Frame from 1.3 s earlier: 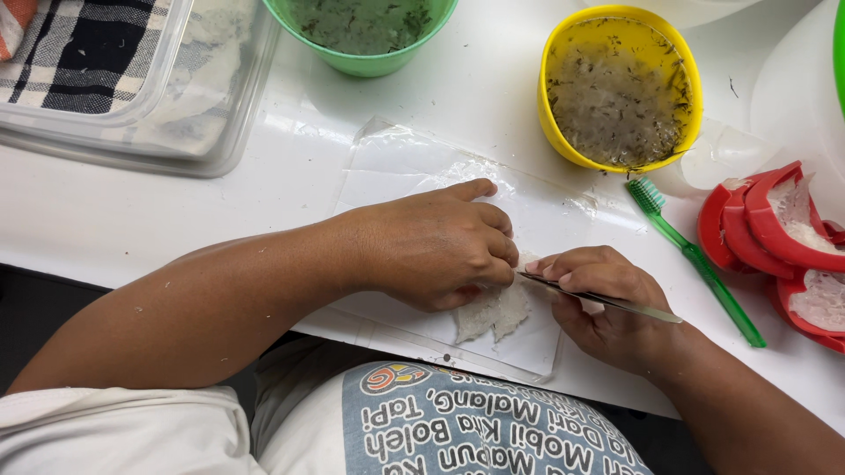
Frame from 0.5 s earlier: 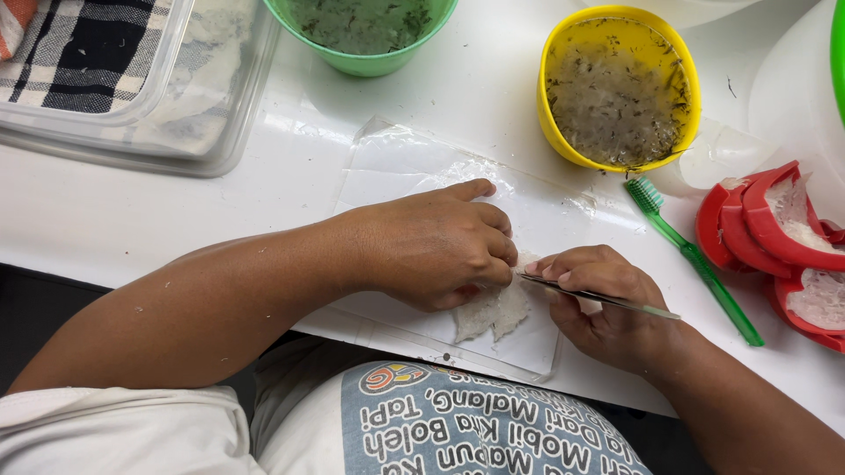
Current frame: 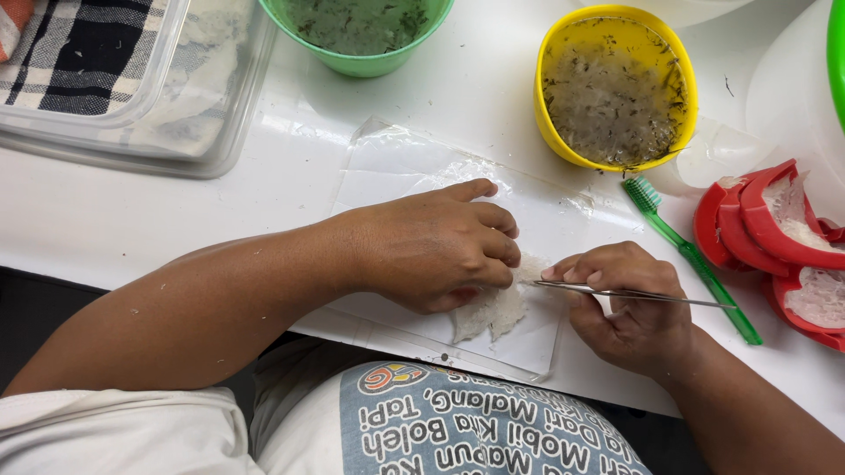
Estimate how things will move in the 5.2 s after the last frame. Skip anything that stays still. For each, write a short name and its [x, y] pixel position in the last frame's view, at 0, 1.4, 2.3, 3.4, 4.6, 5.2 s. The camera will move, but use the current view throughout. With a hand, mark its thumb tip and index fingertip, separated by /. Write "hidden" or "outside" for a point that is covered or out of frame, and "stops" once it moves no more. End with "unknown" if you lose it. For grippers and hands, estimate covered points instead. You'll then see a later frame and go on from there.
metal tweezers: [634, 294] [690, 177] [598, 295] [604, 298] [674, 304] [604, 295]
left hand: [477, 292]/[487, 285] [490, 292]/[509, 287] [494, 277]/[507, 262] [494, 281]/[508, 268] [493, 278]/[508, 267] [448, 338]/[496, 299]
right hand: [569, 294]/[590, 280] [657, 166]/[658, 160] [559, 292]/[567, 282] [564, 298]/[571, 281] [623, 288]/[639, 288] [552, 301]/[571, 284]

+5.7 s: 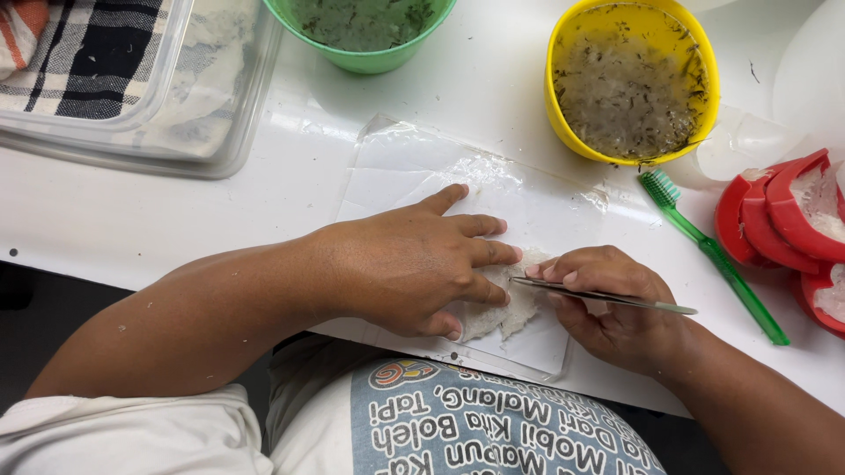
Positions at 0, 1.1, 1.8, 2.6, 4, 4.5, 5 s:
metal tweezers: [603, 296] [599, 297] [614, 295] [604, 297] [633, 273] [595, 273] [590, 278]
right hand: [558, 296]/[574, 283] [555, 295]/[572, 279] [560, 292]/[581, 277] [557, 298]/[569, 281] [593, 271]/[604, 272] [541, 279]/[572, 270] [537, 282]/[561, 277]

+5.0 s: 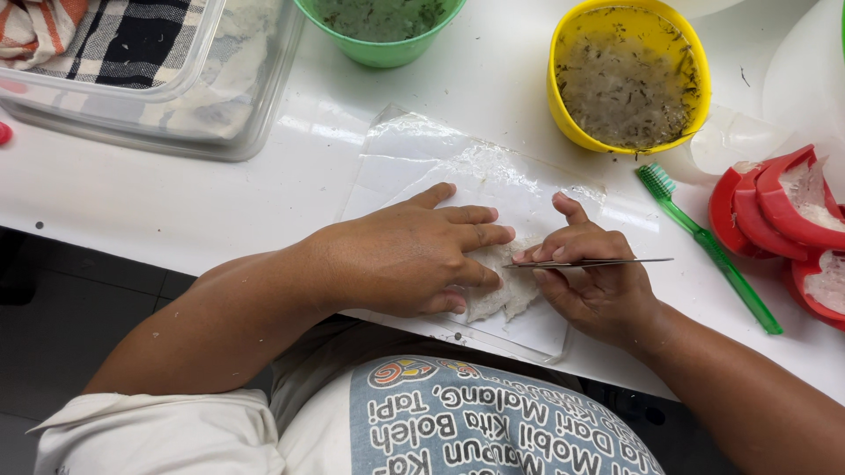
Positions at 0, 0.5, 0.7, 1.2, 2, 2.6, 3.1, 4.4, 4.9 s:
left hand: [459, 307]/[497, 287] [459, 310]/[498, 288] [460, 308]/[497, 286] [458, 310]/[497, 288] [459, 309]/[497, 289] [457, 308]/[495, 290] [464, 327]/[509, 295] [453, 328]/[503, 303] [452, 326]/[503, 303]

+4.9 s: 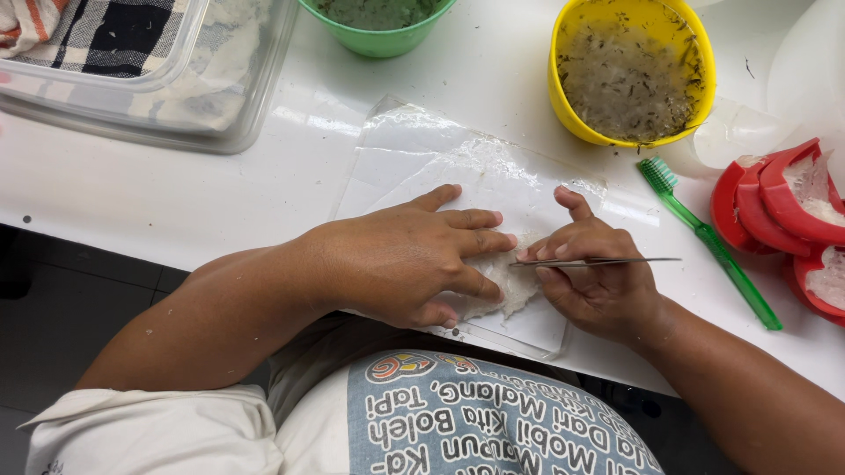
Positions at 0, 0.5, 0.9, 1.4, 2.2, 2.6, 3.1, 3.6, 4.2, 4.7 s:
metal tweezers: [595, 261] [609, 257] [745, 226] [632, 264] [601, 273] [596, 273] [600, 271] [639, 271] [740, 211] [615, 264]
left hand: [449, 322]/[501, 300] [455, 327]/[508, 286] [455, 326]/[504, 289] [461, 320]/[506, 287] [457, 318]/[505, 289] [456, 318]/[504, 289] [458, 316]/[504, 289] [458, 319]/[504, 290] [459, 321]/[504, 288] [456, 320]/[508, 284]
right hand: [541, 267]/[565, 258] [548, 266]/[576, 252] [667, 197]/[729, 210] [594, 263]/[601, 262] [546, 277]/[570, 267] [542, 273]/[562, 266] [544, 267]/[566, 266] [579, 262]/[616, 258] [675, 194]/[743, 204] [559, 268]/[585, 259]

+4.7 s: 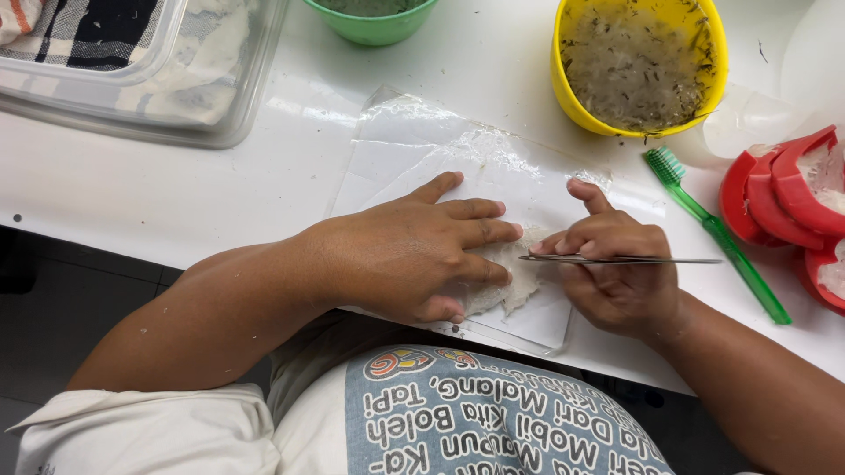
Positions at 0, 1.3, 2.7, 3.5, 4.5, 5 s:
metal tweezers: [619, 260] [606, 272] [605, 263] [628, 257] [612, 260] [604, 258]
left hand: [456, 318]/[509, 280] [455, 317]/[509, 281] [454, 317]/[508, 282] [454, 317]/[507, 282] [472, 279]/[494, 259] [473, 319]/[502, 274]
right hand: [561, 263]/[588, 255] [552, 275]/[570, 269] [551, 266]/[571, 260] [562, 260]/[591, 251] [550, 261]/[582, 252] [548, 261]/[574, 250]

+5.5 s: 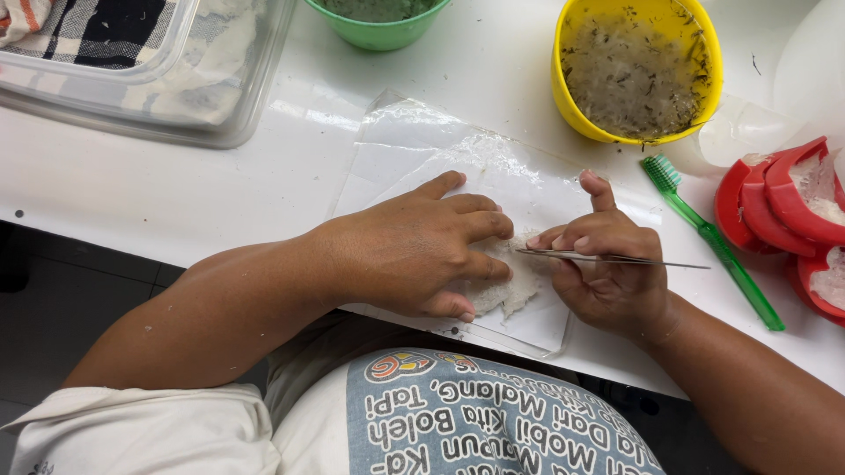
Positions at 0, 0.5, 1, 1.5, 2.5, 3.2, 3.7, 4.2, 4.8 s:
right hand: [552, 258]/[582, 251] [545, 258]/[567, 254] [558, 261]/[592, 255] [546, 263]/[568, 257] [547, 263]/[576, 254] [543, 264]/[563, 253] [549, 260]/[579, 251] [544, 267]/[567, 259] [555, 264]/[585, 257]

